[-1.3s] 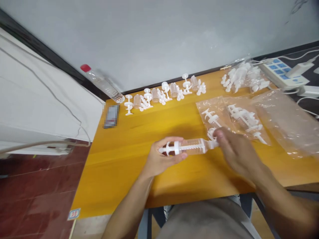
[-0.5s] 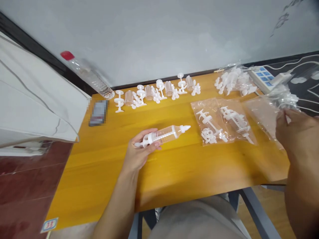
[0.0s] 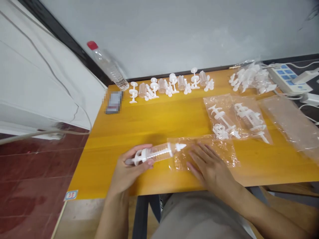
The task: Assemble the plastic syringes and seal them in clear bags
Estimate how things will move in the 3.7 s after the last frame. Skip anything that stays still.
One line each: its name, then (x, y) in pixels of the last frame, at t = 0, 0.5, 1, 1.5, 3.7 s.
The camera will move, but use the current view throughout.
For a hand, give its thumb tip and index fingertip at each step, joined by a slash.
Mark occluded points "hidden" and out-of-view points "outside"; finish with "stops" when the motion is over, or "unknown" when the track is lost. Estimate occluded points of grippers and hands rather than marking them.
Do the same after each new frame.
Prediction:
assembled plastic syringe: (156, 153) (152, 159) (175, 158) (179, 150) (172, 120)
clear plastic bag: (204, 153) (193, 152) (192, 151) (170, 147) (172, 106)
left hand: (153, 161)/(149, 148) (150, 165)/(147, 155) (157, 163)/(148, 146) (172, 174)/(146, 151) (179, 127)/(170, 108)
right hand: (190, 162)/(188, 153) (184, 158)/(176, 152) (179, 159)/(172, 153) (183, 151)/(173, 143) (235, 86)/(237, 88)

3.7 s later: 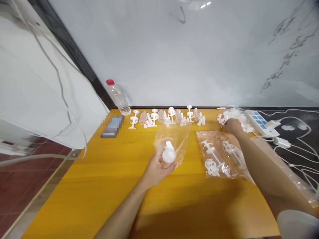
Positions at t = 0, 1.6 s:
clear plastic bag: (171, 145) (176, 151)
right hand: (223, 125)/(225, 127) (195, 158)/(183, 155)

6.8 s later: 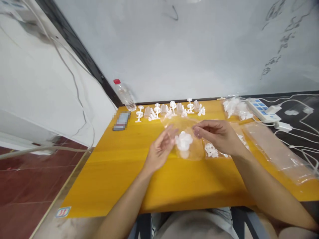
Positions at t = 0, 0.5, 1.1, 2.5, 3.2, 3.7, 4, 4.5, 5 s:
assembled plastic syringe: (184, 145) (183, 154) (183, 163) (173, 153) (215, 118) (229, 107) (227, 108) hidden hidden
clear plastic bag: (184, 139) (183, 148) (180, 156) (172, 146) (216, 117) (230, 107) stops
clear syringe barrel: (196, 106) (196, 106) (196, 106) (196, 106) (196, 106) (196, 106) (196, 106) (197, 106) (180, 118)
left hand: (176, 143)/(177, 133) (167, 137)/(168, 134) (167, 136)/(168, 133) (159, 148)/(158, 139) (182, 139)/(182, 133) (187, 138)/(188, 137) (191, 117)/(192, 115) (197, 104)/(198, 104) (174, 117)/(173, 113)
right hand: (195, 130)/(193, 132) (200, 130)/(194, 128) (191, 130)/(188, 130) (191, 143)/(196, 127) unknown

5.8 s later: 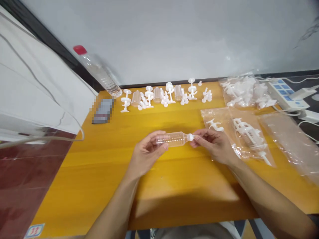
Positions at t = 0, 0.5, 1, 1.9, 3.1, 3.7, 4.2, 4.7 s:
clear syringe barrel: (172, 139) (178, 144) (175, 144) (174, 148) (183, 153) (189, 153) (202, 141) (227, 115)
white nozzle tip: (191, 137) (195, 142) (195, 143) (193, 146) (200, 149) hidden hidden hidden
left hand: (169, 144)/(165, 136) (167, 140)/(169, 140) (170, 147)/(168, 140) (167, 146)/(168, 143) (178, 163)/(185, 158) (186, 161)/(188, 146) (202, 150)/(212, 129) (197, 87)/(191, 75)
right hand: (195, 138)/(193, 138) (197, 142)/(198, 148) (196, 142)/(197, 148) (196, 146)/(198, 153) (196, 134)/(206, 153) (206, 137)/(211, 155) (222, 128)/(222, 148) (248, 111)/(242, 132)

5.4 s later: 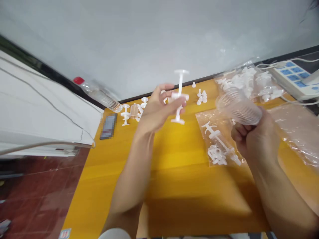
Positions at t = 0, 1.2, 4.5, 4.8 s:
clear syringe barrel: (239, 108) (179, 163) (127, 176) (146, 199)
white syringe plunger: (180, 97) (157, 169) (107, 189) (121, 207)
white nozzle tip: hidden hidden (148, 163) (172, 190)
clear plastic bag: (298, 131) (298, 131) hidden (190, 190)
left hand: (182, 97)/(175, 88) (160, 182)/(162, 153) (118, 187)/(115, 175) (130, 209)/(128, 192)
right hand: (253, 105)/(255, 124) (194, 144)/(203, 167) unknown

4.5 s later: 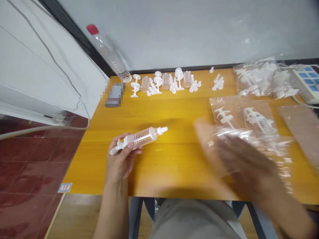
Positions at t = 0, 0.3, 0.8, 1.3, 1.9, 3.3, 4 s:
clear syringe barrel: (142, 138) (160, 159) (147, 159) (149, 161) (169, 165) (183, 124) (181, 120)
white syringe plunger: (121, 145) (135, 163) (126, 162) (129, 162) (157, 167) (178, 115) (181, 113)
white nozzle tip: (162, 130) (186, 156) (164, 156) (166, 160) hidden hidden hidden
clear plastic bag: hidden (197, 162) (195, 160) (196, 162) (186, 161) (190, 118) (186, 113)
left hand: (135, 143)/(129, 136) (147, 164)/(142, 152) (137, 163)/(131, 155) (141, 161)/(136, 156) (167, 188)/(152, 147) (191, 138)/(174, 93) (187, 130)/(177, 103)

